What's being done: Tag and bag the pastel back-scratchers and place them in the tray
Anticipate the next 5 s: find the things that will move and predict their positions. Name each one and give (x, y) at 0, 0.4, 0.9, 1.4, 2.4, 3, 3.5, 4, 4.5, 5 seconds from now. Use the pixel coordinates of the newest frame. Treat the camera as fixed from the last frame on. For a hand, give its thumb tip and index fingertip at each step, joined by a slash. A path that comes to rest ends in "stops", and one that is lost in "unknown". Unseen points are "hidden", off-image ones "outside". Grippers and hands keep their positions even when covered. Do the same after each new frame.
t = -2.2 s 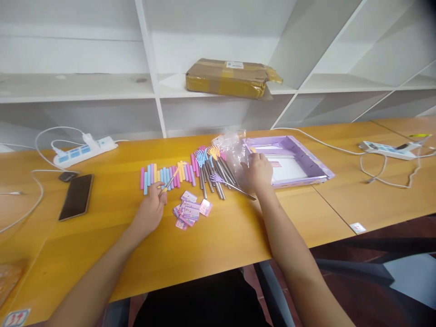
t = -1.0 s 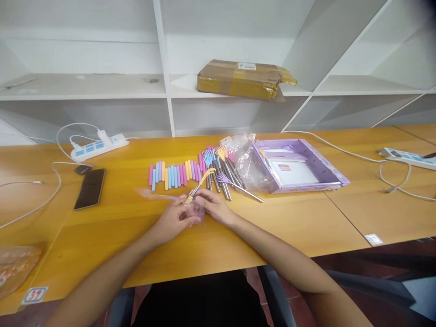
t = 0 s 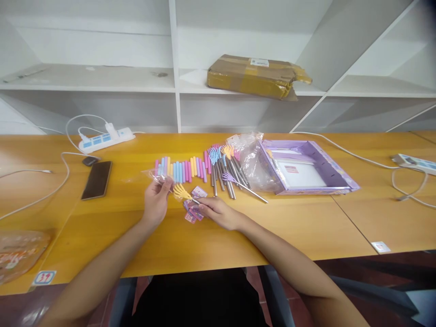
yellow back-scratcher with yellow grip: (196, 202) (198, 198) (177, 182) (177, 183) (169, 180) (183, 178) (187, 181) (185, 181) (190, 185) (193, 188)
clear plastic sleeve bag: (153, 178) (168, 179) (156, 171) (138, 165) (163, 174) (179, 171) (184, 176) (181, 175) (187, 181) (191, 183)
left hand: (171, 179)/(170, 184) (184, 188)/(186, 188) (170, 177)/(171, 179) (178, 181)/(179, 182) (193, 194)/(192, 195) (199, 202)/(200, 211) (204, 212)/(202, 217) (202, 208)/(203, 217) (202, 207)/(203, 217) (201, 214)/(203, 224)
right hand: (199, 206)/(191, 212) (200, 202)/(191, 191) (202, 199)/(198, 204) (204, 198)/(200, 194) (201, 204)/(200, 204) (198, 207)/(197, 205) (211, 194)/(206, 187) (199, 209)/(206, 207) (202, 203)/(202, 213) (202, 207)/(202, 213)

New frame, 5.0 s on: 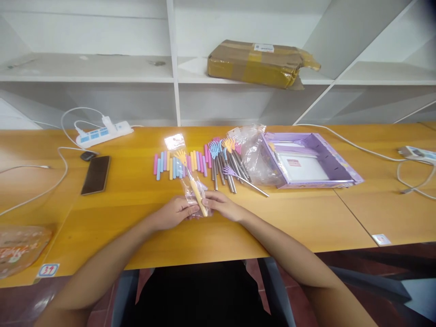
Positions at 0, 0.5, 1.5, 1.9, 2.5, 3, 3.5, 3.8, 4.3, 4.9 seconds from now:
yellow back-scratcher with yellow grip: (193, 183) (197, 227) (195, 242) (197, 246) (199, 248) (199, 248) (200, 251) (199, 252) (200, 249) (201, 248)
clear plastic sleeve bag: (190, 178) (197, 232) (195, 246) (197, 248) (199, 250) stops
pink and purple paper tag: hidden hidden (200, 192) (205, 180) (202, 187) (199, 191) (197, 194) (194, 198) (198, 199) (198, 197)
left hand: (201, 208)/(203, 219) (184, 183)/(185, 178) (185, 182)/(180, 179) (192, 190)/(194, 189) (196, 197)/(197, 187) (196, 197)/(197, 185) (191, 188)/(197, 190) (191, 188)/(194, 188) (190, 188)/(195, 182) (202, 204)/(199, 202)
right hand: (202, 202)/(202, 208) (194, 228)/(199, 230) (202, 203)/(209, 199) (210, 183)/(214, 179) (208, 186)/(210, 183) (206, 190)/(204, 190) (206, 193)/(200, 192) (203, 200)/(196, 199) (205, 190)/(204, 190) (202, 202)/(209, 202)

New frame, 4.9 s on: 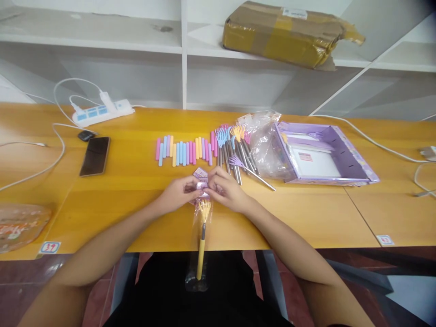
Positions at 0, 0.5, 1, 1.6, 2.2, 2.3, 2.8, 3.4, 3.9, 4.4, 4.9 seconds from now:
yellow back-scratcher with yellow grip: (202, 238) (204, 242) (201, 200) (314, 133) (292, 153) (290, 153) (289, 153) (295, 155) stops
clear plastic sleeve bag: (202, 240) (204, 242) (199, 198) (315, 127) (292, 151) (290, 151) (289, 150) (295, 153) stops
pink and purple paper tag: (202, 186) (210, 193) (182, 155) (323, 90) (283, 126) stops
left hand: (205, 193)/(202, 191) (208, 202)/(209, 198) (195, 179)/(192, 173) (195, 179)/(196, 181) (196, 178)/(197, 181) (196, 178)/(197, 181) (187, 169)/(187, 171) (156, 152)/(152, 151) (156, 152)/(153, 150) (156, 154)/(154, 151) (155, 158)/(153, 155)
right hand: (206, 191)/(213, 192) (209, 199)/(212, 187) (199, 211)/(194, 200) (309, 140)/(312, 134) (289, 154)/(295, 146) (288, 156)/(288, 151) (290, 157)/(284, 155) (257, 159)/(250, 160) (245, 156)/(243, 150) (245, 154)/(244, 153) (247, 150)/(245, 154)

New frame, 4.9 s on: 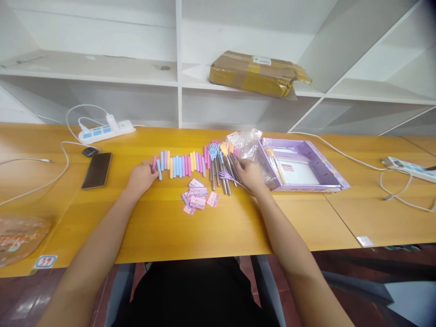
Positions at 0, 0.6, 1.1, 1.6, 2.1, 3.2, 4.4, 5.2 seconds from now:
pink handle grip: (154, 164) (154, 165) (152, 166) (155, 162) (185, 175) (186, 181) (186, 185) (190, 188)
pink-headed telescopic back-scratcher: hidden (238, 160) (241, 161) (258, 145) (259, 146) (222, 177) (220, 180) (220, 182)
left hand: (155, 171)/(153, 169) (154, 172)/(152, 169) (148, 173)/(147, 174) (152, 170)/(152, 170) (180, 178)/(179, 182) (177, 184)/(184, 181) (177, 188)/(189, 183) (183, 191)/(195, 186)
right hand: (237, 163)/(236, 166) (234, 166)/(238, 164) (239, 164)/(241, 160) (252, 152)/(253, 150) (251, 150)/(249, 153) (224, 172)/(219, 176) (221, 175)/(210, 180) (215, 179)/(201, 185)

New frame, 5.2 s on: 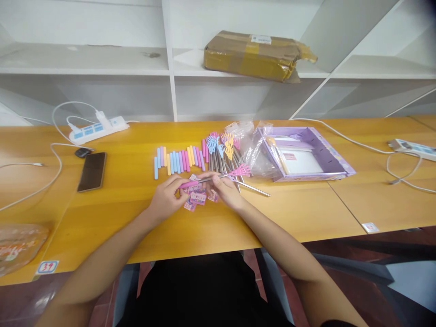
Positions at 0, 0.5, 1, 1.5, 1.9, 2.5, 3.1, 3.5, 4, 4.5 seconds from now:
pink handle grip: (187, 185) (181, 181) (183, 185) (178, 182) (181, 187) (183, 209) (118, 219) (114, 219) (127, 214) (184, 212)
pink-headed telescopic back-scratcher: (219, 177) (213, 172) (208, 179) (205, 175) (202, 185) (201, 206) (216, 205) (219, 207) (222, 200) (207, 213)
left hand: (182, 189)/(193, 183) (174, 185)/(187, 178) (176, 188)/(189, 182) (174, 185)/(182, 179) (181, 189)/(177, 190) (179, 206)/(177, 207) (127, 216)/(118, 222) (115, 216)/(111, 222) (134, 214)/(129, 217) (182, 214)/(183, 212)
right hand: (214, 175)/(200, 181) (232, 160)/(224, 164) (221, 170)/(215, 176) (212, 171)/(213, 168) (218, 186)/(217, 183) (219, 203)/(214, 204) (300, 201)/(289, 194) (304, 203)/(298, 199) (296, 191)/(294, 189) (227, 217)/(222, 219)

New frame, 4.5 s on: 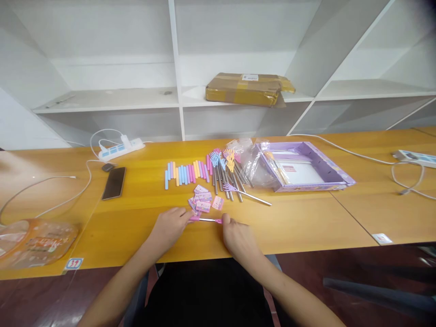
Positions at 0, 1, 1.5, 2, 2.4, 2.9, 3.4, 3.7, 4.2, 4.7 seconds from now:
pink handle grip: (191, 219) (191, 224) (173, 216) (125, 221) (132, 219) (137, 215) (151, 217) (192, 222) stops
pink-headed telescopic back-scratcher: (212, 220) (208, 223) (209, 215) (219, 216) (226, 218) (227, 212) (224, 210) (214, 216) (209, 216) (210, 219)
left hand: (190, 220)/(190, 219) (191, 225)/(190, 226) (166, 213)/(167, 219) (131, 217)/(122, 225) (137, 219)/(129, 224) (142, 216)/(133, 221) (156, 219)/(153, 219) (195, 222)/(193, 220) stops
right hand: (231, 225)/(227, 227) (216, 224)/(218, 227) (244, 217)/(234, 214) (315, 217)/(305, 214) (326, 231)/(314, 220) (311, 214)/(304, 209) (293, 214)/(286, 204) (239, 221)/(230, 217) (221, 218)/(220, 217) (218, 221)/(220, 221)

